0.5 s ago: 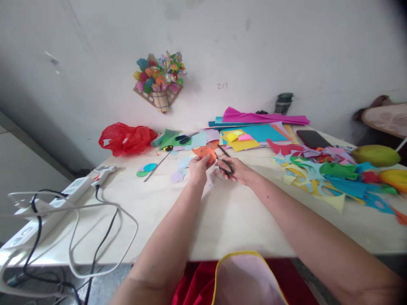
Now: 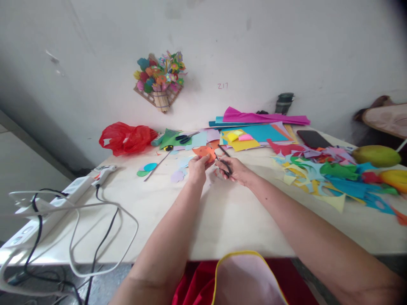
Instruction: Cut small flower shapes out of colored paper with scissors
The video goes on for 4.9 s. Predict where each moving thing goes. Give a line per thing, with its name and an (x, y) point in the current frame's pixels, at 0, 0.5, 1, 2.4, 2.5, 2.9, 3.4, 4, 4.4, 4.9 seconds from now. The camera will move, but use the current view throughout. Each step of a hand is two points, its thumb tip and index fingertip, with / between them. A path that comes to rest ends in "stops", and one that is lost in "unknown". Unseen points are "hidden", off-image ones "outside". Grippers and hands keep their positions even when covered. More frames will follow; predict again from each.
orange paper flower: (207, 157) (207, 156) (206, 156) (208, 160) (208, 160) (212, 165) (217, 169) (215, 165) (208, 159) (206, 158)
black-handled metal scissors: (220, 164) (220, 163) (220, 164) (224, 162) (225, 161) (230, 152) (227, 157) (226, 156) (228, 158) (227, 163)
left hand: (211, 154)/(208, 155) (210, 155)/(208, 154) (208, 155)/(206, 155) (210, 161)/(208, 161) (211, 162)/(209, 161) (215, 166)/(213, 166) (219, 171)/(218, 171) (217, 167)/(217, 165) (210, 161)/(210, 159) (208, 160)/(207, 158)
right hand: (213, 164)/(217, 167) (213, 165)/(216, 167) (213, 166)/(216, 166) (218, 163)/(222, 167) (219, 162)/(222, 167) (222, 160)/(225, 155) (222, 166)/(222, 158) (220, 166)/(222, 157) (221, 160)/(224, 162) (222, 166)/(225, 170)

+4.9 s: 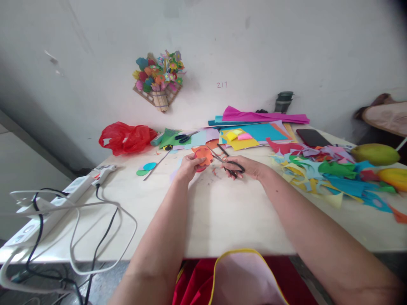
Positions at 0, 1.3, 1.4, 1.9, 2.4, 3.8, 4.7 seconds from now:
right hand: (220, 165)/(224, 169) (218, 164)/(222, 170) (218, 164)/(222, 169) (218, 164)/(223, 169) (218, 165)/(222, 170) (220, 168)/(224, 172) (222, 173)/(223, 174)

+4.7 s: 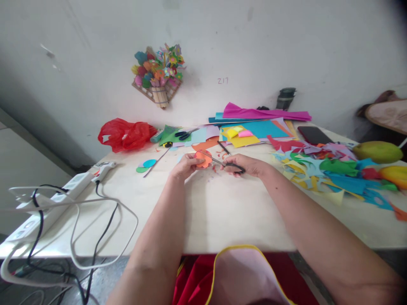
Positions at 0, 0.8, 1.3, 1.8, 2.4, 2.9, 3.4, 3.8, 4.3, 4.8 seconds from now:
orange paper flower: (203, 158) (203, 158) (204, 159) (207, 160) (208, 160) (210, 158) (212, 156) stops
black-handled metal scissors: (226, 164) (226, 165) (225, 164) (224, 162) (224, 161) (224, 160) (224, 159) stops
left hand: (205, 161)/(207, 158) (204, 161)/(207, 158) (205, 160)/(208, 157) (207, 161)/(208, 160) (209, 160)/(208, 159) (210, 158)/(211, 155) (213, 157)/(213, 155) stops
right hand: (222, 170)/(223, 171) (223, 170)/(222, 172) (221, 166)/(220, 168) (220, 162)/(219, 167) (220, 161)/(223, 166) (221, 164)/(224, 166) (220, 161)/(223, 164) stops

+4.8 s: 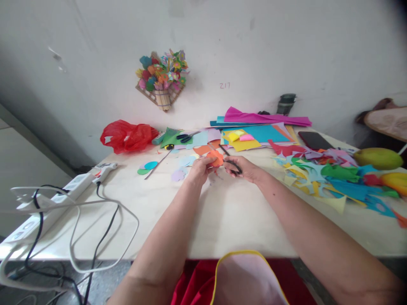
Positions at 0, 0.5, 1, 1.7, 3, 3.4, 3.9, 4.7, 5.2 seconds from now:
left hand: (215, 159)/(214, 157) (215, 159)/(213, 157) (215, 159)/(212, 160) (215, 164)/(212, 165) stops

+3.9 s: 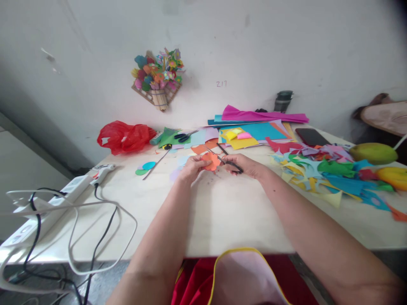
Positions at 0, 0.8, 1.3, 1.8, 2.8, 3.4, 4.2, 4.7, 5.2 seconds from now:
orange paper flower: (211, 162) (211, 162) (211, 164) (210, 164) (210, 167) (210, 167) (214, 170) (213, 164) (213, 159)
black-handled metal scissors: (225, 162) (229, 158) (228, 161) (229, 164) (229, 166) (228, 165) (224, 157) (225, 154) (226, 153)
left hand: (211, 163)/(208, 163) (211, 164)/(209, 164) (212, 165)/(210, 166) (211, 166)/(208, 166) (211, 168)/(210, 166) (211, 168)/(209, 167) (214, 171)/(213, 170) (215, 165)/(213, 164) (215, 161)/(215, 159)
right hand: (221, 165)/(222, 166) (222, 165)/(222, 161) (222, 166)/(223, 165) (227, 172)/(226, 171) (227, 174)/(226, 172) (227, 173)/(227, 171) (219, 168)/(219, 158) (218, 163)/(221, 154) (216, 160)/(222, 154)

